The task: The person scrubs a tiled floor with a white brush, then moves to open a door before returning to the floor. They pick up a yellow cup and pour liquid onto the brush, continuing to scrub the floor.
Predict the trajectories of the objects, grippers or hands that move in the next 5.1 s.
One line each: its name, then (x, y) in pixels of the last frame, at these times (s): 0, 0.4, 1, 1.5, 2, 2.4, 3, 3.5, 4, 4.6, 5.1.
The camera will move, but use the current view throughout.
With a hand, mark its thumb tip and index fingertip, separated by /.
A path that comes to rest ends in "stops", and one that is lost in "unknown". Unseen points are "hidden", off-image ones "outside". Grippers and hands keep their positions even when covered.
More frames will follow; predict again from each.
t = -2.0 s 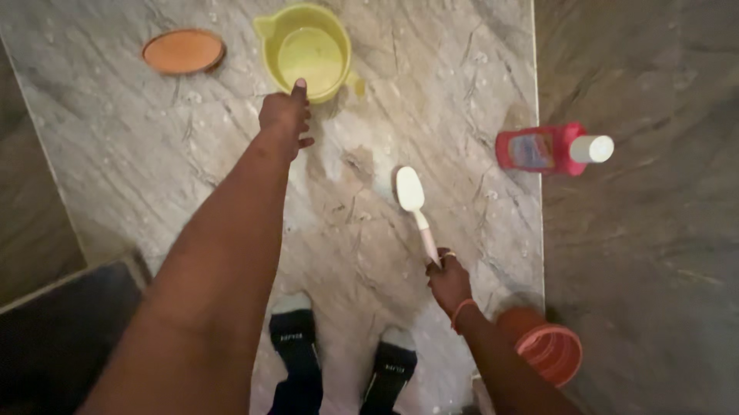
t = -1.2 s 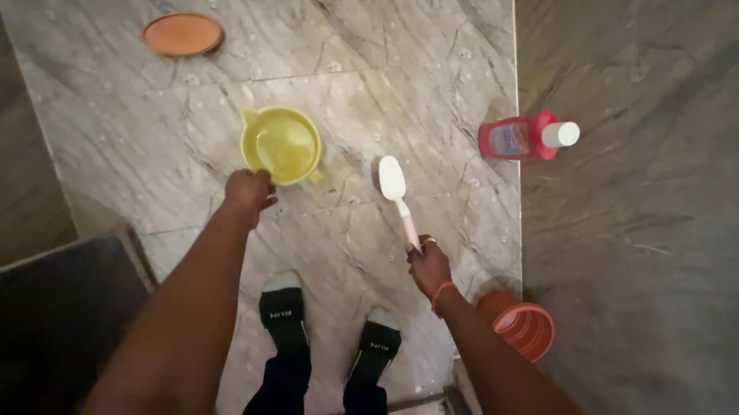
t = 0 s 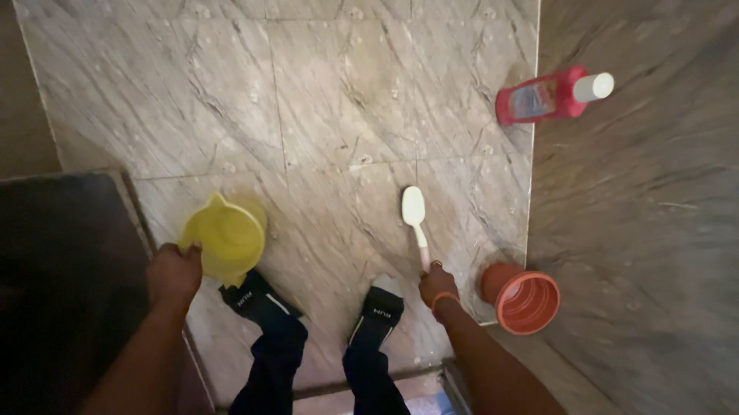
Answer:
red cleaner bottle with white cap: (551, 97) (551, 97) (551, 97) (530, 102) (376, 158) (340, 202) (342, 200) (340, 204) (343, 210) stops
left hand: (198, 243)/(182, 256) (210, 240)/(163, 227) (300, 113)/(268, 71) (282, 126)/(256, 83) (209, 159)/(175, 125) (198, 171)/(169, 138) (180, 181)/(150, 146) (180, 179)/(153, 146) (186, 156)/(116, 102) (128, 86)/(69, 29) (153, 23)/outside
right hand: (423, 273)/(430, 271) (428, 265)/(438, 261) (584, 104)/(628, 68) (558, 119)/(571, 95) (407, 182)/(408, 154) (348, 233)/(356, 204) (352, 224)/(358, 191) (334, 239)/(345, 194) (353, 260)/(360, 165) (281, 113)/(317, 82) (283, 58)/(298, 23)

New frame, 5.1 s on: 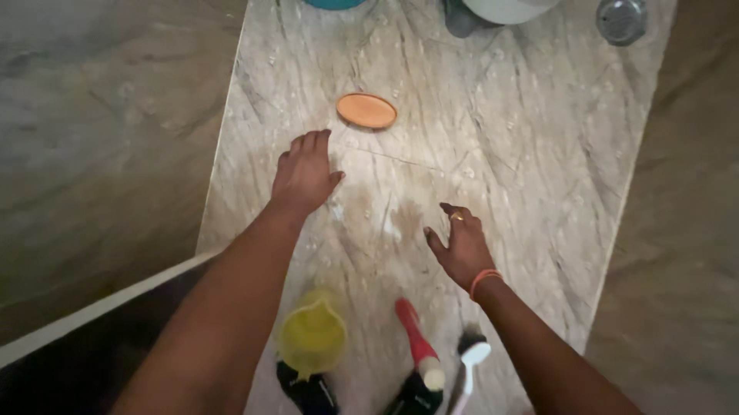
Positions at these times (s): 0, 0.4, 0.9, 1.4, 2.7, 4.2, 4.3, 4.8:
orange oval scrub brush: (366, 111) (366, 111) (376, 123) (389, 176) outside outside outside outside
left hand: (340, 176)/(324, 130) (361, 142)/(353, 86) (367, 145)/(357, 111) (381, 204)/(367, 165) outside outside outside outside
right hand: (427, 229)/(443, 204) (422, 218)/(436, 186) (429, 214)/(444, 184) (453, 227)/(471, 195) outside outside outside outside

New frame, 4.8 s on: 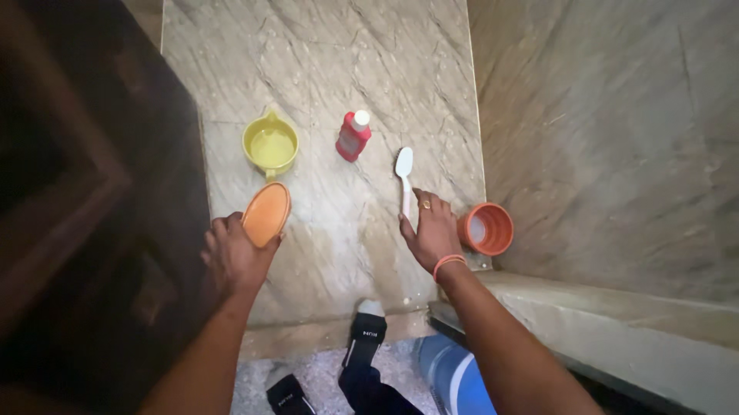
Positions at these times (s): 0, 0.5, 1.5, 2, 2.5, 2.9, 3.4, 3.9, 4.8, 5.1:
orange oval scrub brush: (266, 214) (265, 261) (263, 232) (265, 228) (265, 230) (265, 230) (265, 230) (265, 230) hidden hidden
left hand: (279, 236)/(242, 216) (282, 282)/(243, 269) (276, 245)/(246, 241) (277, 246)/(248, 232) (273, 291)/(247, 271) (281, 265)/(257, 244) (313, 215)/(294, 192) (330, 191)/(311, 169) (323, 262)/(307, 238) (304, 299)/(285, 275)
right hand: (402, 219)/(417, 189) (393, 243)/(404, 216) (386, 235)/(391, 213) (378, 237)/(382, 216) (381, 245)/(388, 224) (405, 231)/(415, 210) (395, 216)/(406, 195) (366, 194)/(378, 176) (377, 260)/(393, 241) (374, 289)/(391, 271)

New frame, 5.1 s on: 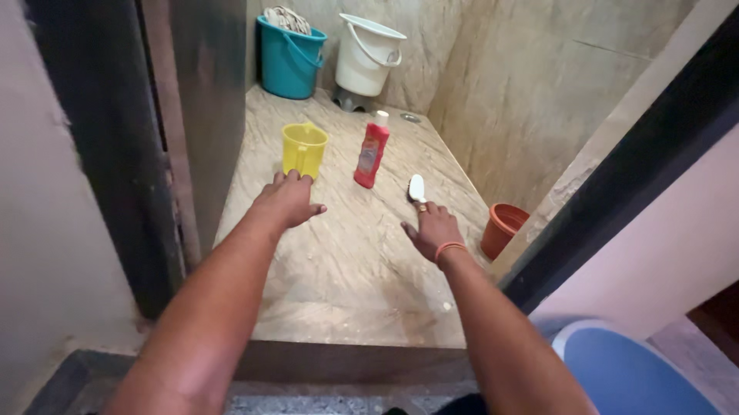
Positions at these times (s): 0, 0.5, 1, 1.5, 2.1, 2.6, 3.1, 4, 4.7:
yellow plastic mug: (304, 151) (304, 151) (304, 151) (304, 151) (304, 151) (304, 151) (308, 145) (299, 158) (273, 155)
white long-handled brush: (419, 198) (419, 198) (419, 198) (417, 195) (406, 205) (400, 209) (400, 202) (412, 208) (422, 214)
left hand: (325, 211)/(308, 183) (316, 211)/(302, 183) (322, 200)/(312, 180) (311, 189)/(301, 173) (304, 205)/(282, 194) (296, 191)/(273, 169) (306, 145)/(287, 133) (298, 153)/(284, 147) (269, 147)/(255, 153)
right hand: (405, 226)/(421, 208) (410, 222)/(425, 207) (416, 222)/(426, 215) (419, 214)/(426, 213) (414, 214)/(417, 214) (406, 217)/(409, 217) (406, 211)/(408, 211) (419, 216)/(420, 217) (430, 224)/(432, 222)

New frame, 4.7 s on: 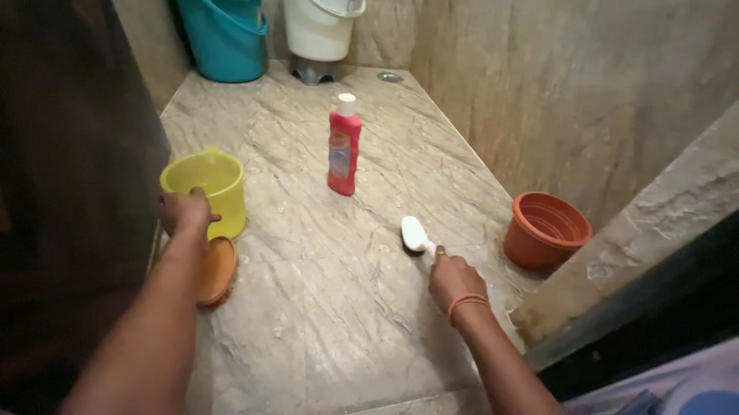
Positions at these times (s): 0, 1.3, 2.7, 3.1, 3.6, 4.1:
yellow plastic mug: (208, 194) (371, 241) (413, 261) (422, 265) (378, 259) (353, 262)
white long-handled brush: (425, 244) (467, 276) (510, 280) (511, 267) (474, 273) (456, 289)
left hand: (196, 187)/(180, 197) (350, 213)/(347, 208) (416, 224)/(399, 241) (424, 227)/(406, 243) (366, 219)/(361, 226) (346, 221)/(336, 231)
right hand: (440, 264)/(441, 256) (480, 297)/(472, 277) (510, 303)/(511, 303) (513, 295)/(513, 301) (483, 306)/(492, 306) (485, 316)/(478, 321)

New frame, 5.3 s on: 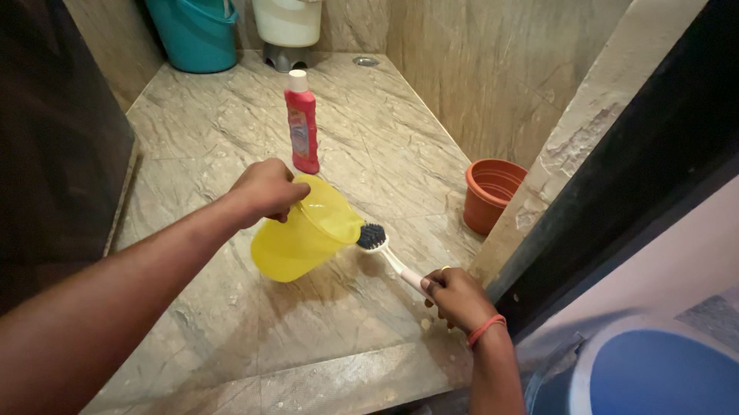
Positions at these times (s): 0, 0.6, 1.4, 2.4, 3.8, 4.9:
yellow plastic mug: (305, 229) (281, 237) (215, 261) (129, 304) (180, 192) (358, 155)
white long-handled brush: (391, 259) (372, 263) (328, 273) (260, 296) (275, 206) (418, 169)
left hand: (303, 190)/(289, 205) (276, 193)/(264, 212) (201, 212)/(188, 234) (104, 249)/(91, 277) (141, 153)/(145, 168) (347, 123)/(340, 134)
right hand: (425, 282)/(420, 286) (408, 285)/(405, 289) (364, 290)/(363, 296) (304, 309)/(305, 315) (301, 226)/(303, 232) (427, 194)/(425, 198)

